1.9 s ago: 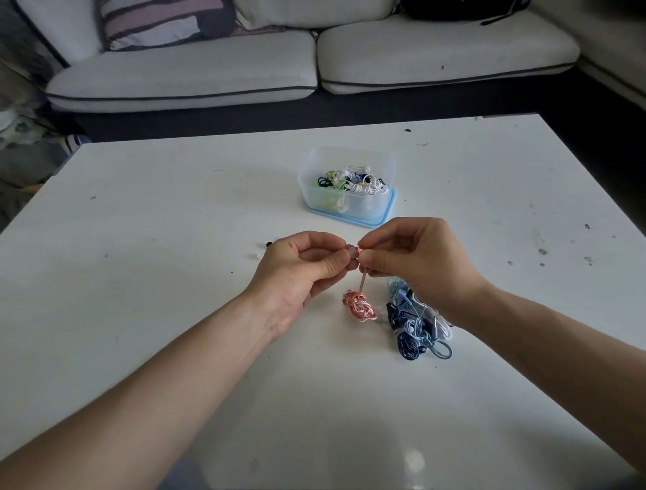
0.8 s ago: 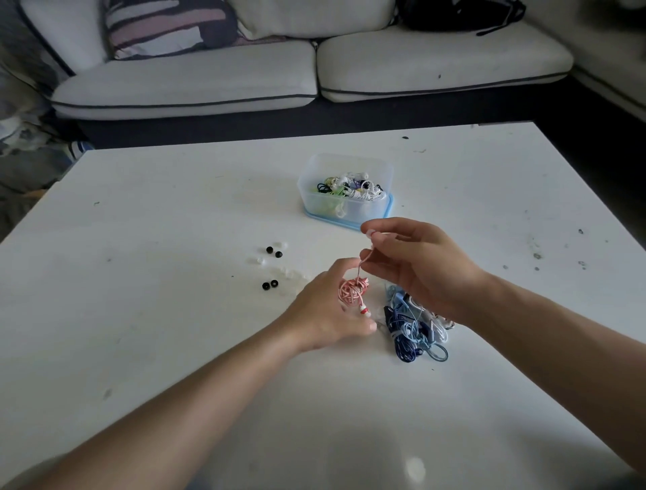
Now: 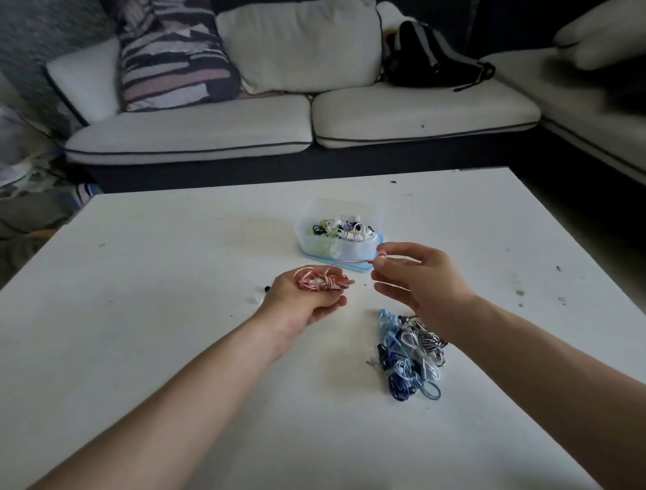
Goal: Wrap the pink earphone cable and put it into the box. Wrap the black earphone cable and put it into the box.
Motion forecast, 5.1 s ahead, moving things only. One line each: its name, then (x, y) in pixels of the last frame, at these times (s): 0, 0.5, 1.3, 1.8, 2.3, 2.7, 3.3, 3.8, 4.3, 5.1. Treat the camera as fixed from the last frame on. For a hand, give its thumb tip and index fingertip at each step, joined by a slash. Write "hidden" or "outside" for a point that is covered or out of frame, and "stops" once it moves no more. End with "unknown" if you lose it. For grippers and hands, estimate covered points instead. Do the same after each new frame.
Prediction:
pink earphones: (322, 280) (326, 201) (348, 239) (349, 229) stops
black earphones: (412, 322) (412, 322) (412, 322) (412, 322) (441, 318) (430, 282) (386, 316) (373, 313) (373, 317) (377, 313)
black ear tip: (268, 289) (268, 289) (268, 289) (268, 289) (268, 289) (268, 289) (268, 289) (268, 289) (268, 289) (301, 284)
left hand: (339, 297)/(340, 275) (331, 219)/(330, 215) (326, 220)/(343, 216) (389, 281)/(394, 276) (409, 339)/(408, 325) (393, 311)/(391, 292) (344, 307)/(347, 290) (341, 293)/(340, 293) (329, 287)/(331, 294) (266, 276)/(275, 274)
right hand: (375, 260)/(375, 254) (360, 195)/(363, 188) (358, 224)/(343, 232) (432, 274)/(411, 278) (439, 304)/(437, 304) (418, 253)/(412, 252) (360, 284)/(373, 288) (356, 297)/(342, 290) (348, 290)/(348, 287) (349, 289)/(351, 294)

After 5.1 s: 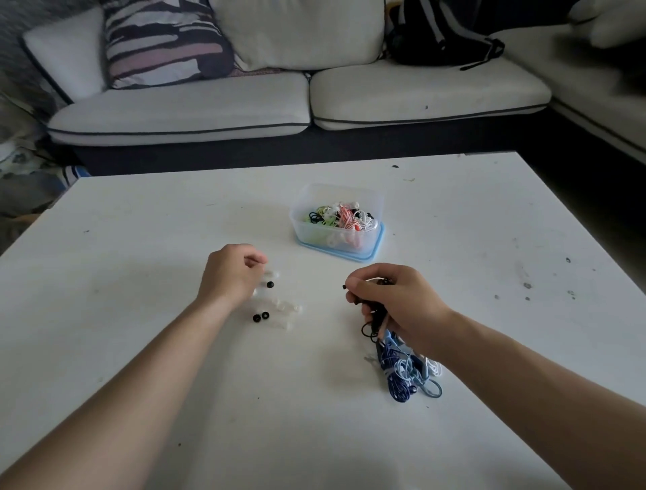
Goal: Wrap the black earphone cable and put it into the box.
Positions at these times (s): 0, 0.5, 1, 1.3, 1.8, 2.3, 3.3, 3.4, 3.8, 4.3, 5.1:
black ear tip: (295, 277) (331, 274) (327, 277) (328, 278) (331, 280) (331, 284) (333, 286) (332, 287) (334, 284) (333, 284) (319, 276)
left hand: (257, 268)/(267, 265) (334, 297)/(334, 275) (322, 290)/(326, 267) (327, 293)/(322, 270) (324, 289)/(326, 274) (325, 291)/(326, 275) (328, 296)/(329, 281) (328, 296)/(328, 282) (326, 293)/(326, 279) (327, 292)/(328, 275) (314, 282)/(326, 269)
right hand: (346, 284)/(348, 289) (338, 273)/(332, 272) (347, 274)/(341, 273) (347, 277)/(340, 276) (351, 278)/(342, 280) (347, 281)/(339, 287) (348, 285)/(340, 287) (348, 287)/(339, 288) (347, 284)/(341, 284) (345, 283)/(338, 284) (354, 291)/(344, 286)

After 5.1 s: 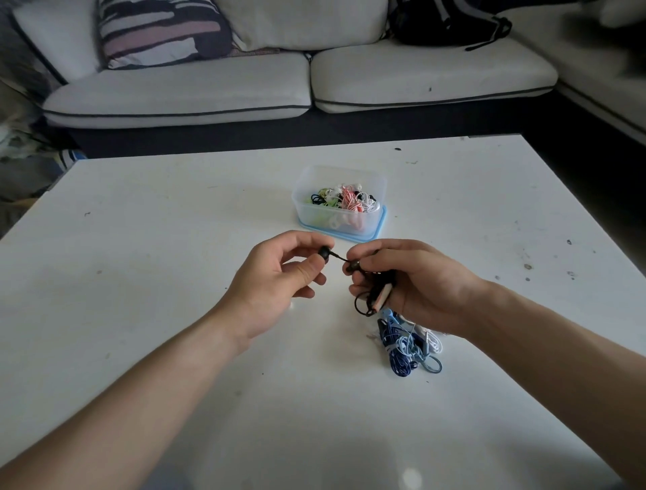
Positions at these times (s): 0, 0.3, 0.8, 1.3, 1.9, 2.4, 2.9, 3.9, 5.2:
black earphones: (376, 287) (374, 288) (376, 289) (357, 292) (367, 290) (367, 293) (348, 310) (355, 298) (356, 306)
black ear tip: (323, 253) (320, 258) (324, 270) hidden hidden hidden hidden hidden hidden
black ear tip: hidden hidden hidden (259, 297) (262, 297) (260, 291) (317, 273) (324, 268) (332, 281)
left hand: (318, 259)/(331, 246) (316, 262)/(328, 250) (318, 273)/(331, 263) (339, 308)/(345, 293) (258, 303)/(262, 291) (251, 290)/(260, 280) (320, 282)/(314, 268) (322, 274)/(327, 261) (333, 289)/(334, 274)
right hand: (358, 266)/(349, 262) (359, 271)/(348, 262) (357, 278)/(346, 266) (353, 265)/(351, 256) (358, 261)/(355, 256) (359, 259)/(354, 259) (339, 279)/(335, 275) (346, 267)/(344, 265) (343, 282)/(338, 278)

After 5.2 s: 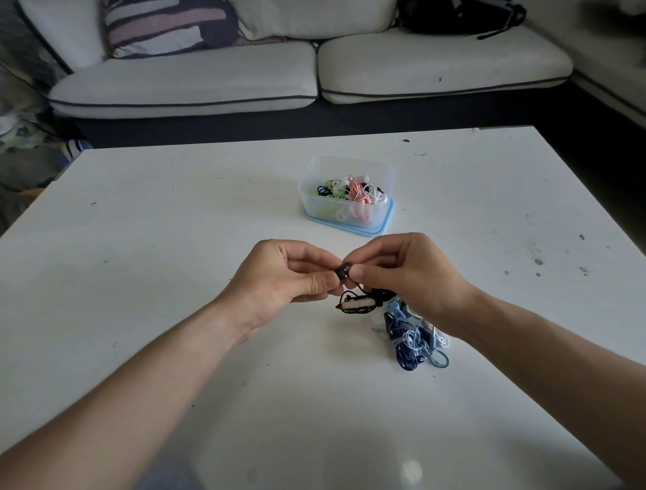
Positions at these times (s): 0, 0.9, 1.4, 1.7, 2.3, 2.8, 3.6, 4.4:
black earphones: (363, 299) (364, 303) (365, 303) (368, 300) (368, 303) (367, 306) (375, 268) (334, 182)
black ear tip: (340, 273) (342, 273) (344, 275) (344, 274) (345, 277) (345, 275) (379, 226) (328, 153)
left hand: (341, 281)/(342, 266) (341, 283)/(342, 269) (342, 284)/(343, 270) (344, 282)/(345, 267) (343, 286)/(344, 272) (343, 285)/(342, 274) (345, 247)/(374, 277) (323, 168)/(322, 160)
right hand: (351, 274)/(345, 270) (351, 276)/(347, 274) (352, 276)/(346, 275) (353, 274)/(348, 271) (353, 280)/(350, 275) (352, 279)/(347, 279) (382, 233)/(379, 231) (333, 159)/(328, 153)

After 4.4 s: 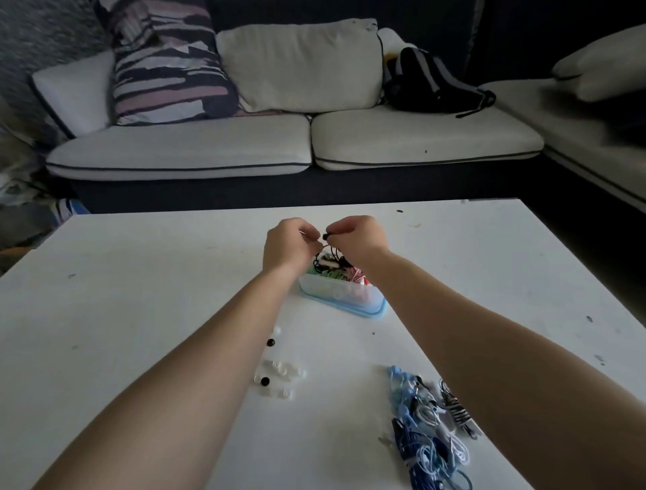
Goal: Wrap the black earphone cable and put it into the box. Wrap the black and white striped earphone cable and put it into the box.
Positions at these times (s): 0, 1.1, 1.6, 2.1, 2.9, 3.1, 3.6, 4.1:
black earphones: (331, 260) (342, 270) stops
black and white striped earphones: (457, 408) (449, 397) (426, 354) (395, 407) (404, 401) (399, 406) (415, 381) (421, 373)
left hand: (319, 246)/(319, 239) (432, 456)/(422, 398) (415, 404)/(402, 348) (359, 400)/(369, 383) (264, 354)/(274, 349) (262, 386)/(272, 377) (253, 384)/(270, 389) (293, 390)/(300, 384)
right hand: (330, 238)/(324, 232) (450, 425)/(459, 407) (436, 360)/(427, 359) (362, 377)/(362, 381) (373, 366)/(361, 368) (367, 376)/(357, 376) (382, 348)/(374, 347) (392, 341)/(382, 337)

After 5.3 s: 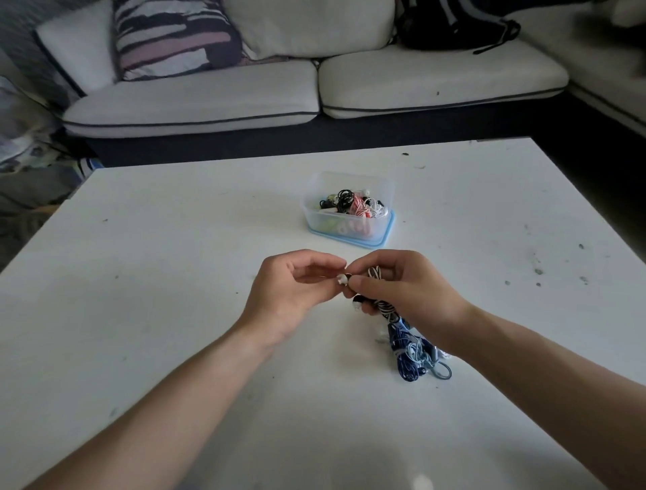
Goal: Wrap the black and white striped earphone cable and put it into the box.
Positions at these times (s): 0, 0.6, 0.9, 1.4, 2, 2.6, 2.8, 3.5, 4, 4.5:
black and white striped earphones: (383, 301) (389, 296) (390, 296) (394, 292) (403, 289) (405, 290) stops
white ear tip: (341, 279) (347, 272) (347, 272) (351, 273) (360, 270) (362, 270) stops
left hand: (342, 285)/(344, 267) (345, 279)/(344, 266) (340, 278)/(344, 267) (350, 279)/(348, 266) (363, 274)/(357, 262) (366, 274)/(360, 262) (364, 275)/(360, 265) (365, 273)/(360, 264) (365, 274)/(359, 263) (363, 279)/(359, 269)
right hand: (350, 281)/(348, 280) (360, 272)/(357, 273) (361, 272)/(358, 271) (362, 274)/(359, 274) (369, 269)/(364, 268) (370, 272)/(365, 271) (369, 273)/(365, 272) (369, 272)/(365, 271) (365, 271)/(367, 270) (368, 278)/(366, 278)

